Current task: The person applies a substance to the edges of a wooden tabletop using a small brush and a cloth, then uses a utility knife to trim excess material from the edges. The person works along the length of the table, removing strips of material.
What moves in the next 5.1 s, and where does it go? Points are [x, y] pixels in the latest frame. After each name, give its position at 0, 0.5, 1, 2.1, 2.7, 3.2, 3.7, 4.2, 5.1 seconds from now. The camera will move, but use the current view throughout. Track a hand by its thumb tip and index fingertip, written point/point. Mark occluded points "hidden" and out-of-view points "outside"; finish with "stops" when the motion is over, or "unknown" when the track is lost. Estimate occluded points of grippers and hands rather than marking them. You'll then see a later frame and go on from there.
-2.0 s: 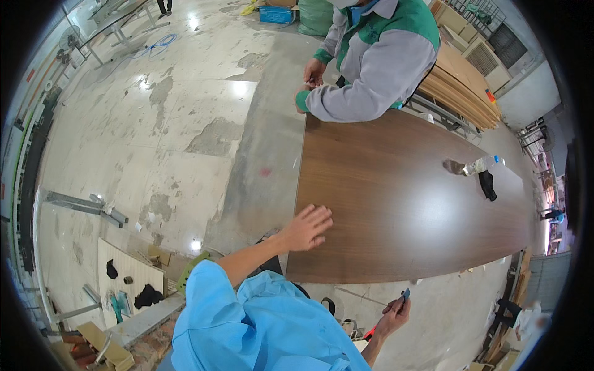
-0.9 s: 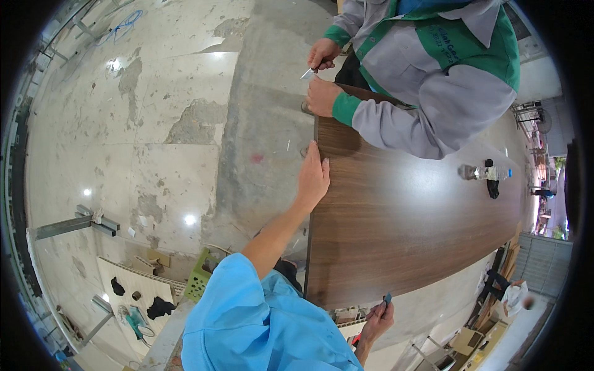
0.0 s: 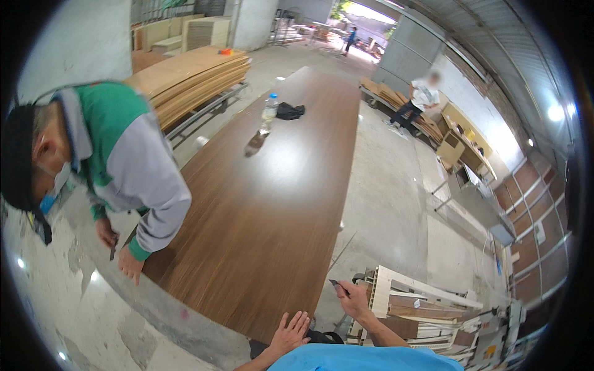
orange utility knife: [345, 292] [394, 275] [385, 246] [402, 175] [383, 146] [365, 119] [347, 96] [338, 92] hidden
left hand: [307, 338]/[307, 319] [311, 275]/[305, 257] [319, 228]/[307, 212] [348, 137]/[338, 129] [352, 113]/[343, 108] [351, 101]/[343, 98] stops
right hand: [336, 288]/[337, 287] [393, 273]/[390, 275] [386, 243]/[382, 247] [401, 166]/[400, 168] [380, 142]/[380, 147] [362, 115]/[362, 119] [347, 95]/[345, 97] [338, 91]/[338, 94] [338, 101]/[338, 104]

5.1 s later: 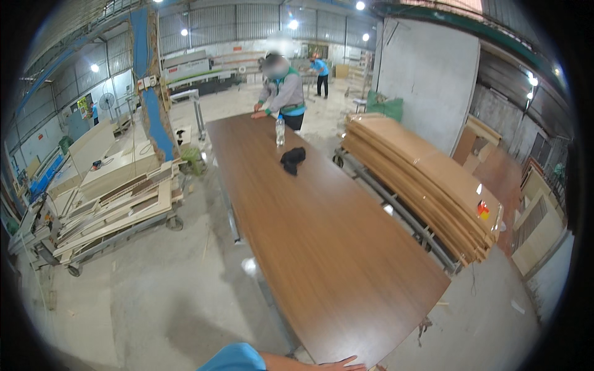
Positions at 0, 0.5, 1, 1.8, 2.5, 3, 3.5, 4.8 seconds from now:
orange utility knife: hidden hidden hidden outside outside [455, 364] [421, 339] [450, 309]
left hand: outside/[364, 368] outside outside outside/[350, 362] outside outside/[368, 369] [385, 324]/[392, 309] [385, 311]/[387, 295]

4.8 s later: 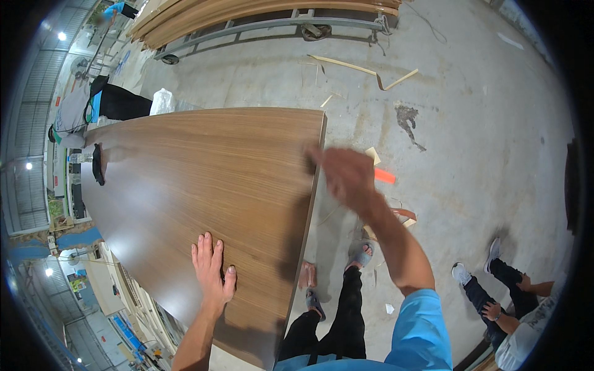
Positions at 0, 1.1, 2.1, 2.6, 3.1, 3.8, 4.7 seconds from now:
orange utility knife: [371, 173] [366, 189] [341, 283] [353, 238] [324, 326] [314, 350] [318, 339]
left hand: [232, 266]/[219, 239] [231, 269]/[218, 243] [229, 255]/[218, 230] [229, 250]/[218, 228] [236, 297]/[227, 279] [234, 299]/[224, 282] [231, 297]/[222, 279]
right hand: [328, 164]/[309, 151] [318, 188]/[300, 174] [297, 292]/[281, 289] [312, 225]/[296, 221] [286, 325]/[272, 321] [281, 348]/[269, 349] [284, 336]/[269, 338]

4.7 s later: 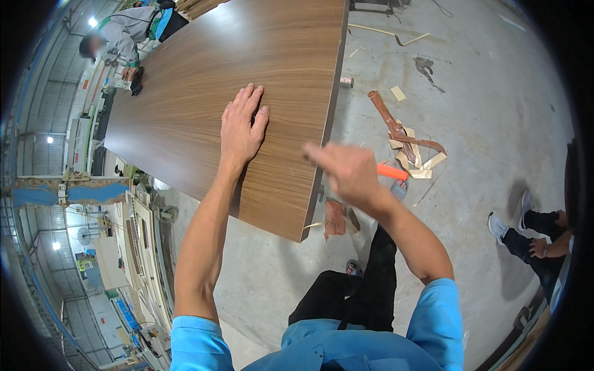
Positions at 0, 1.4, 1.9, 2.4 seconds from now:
orange utility knife: [376, 169] [326, 250] [359, 224] [355, 238]
right hand: [325, 178]/[306, 167] [294, 254]/[303, 248] [316, 220]/[308, 202] [314, 244]/[286, 238]

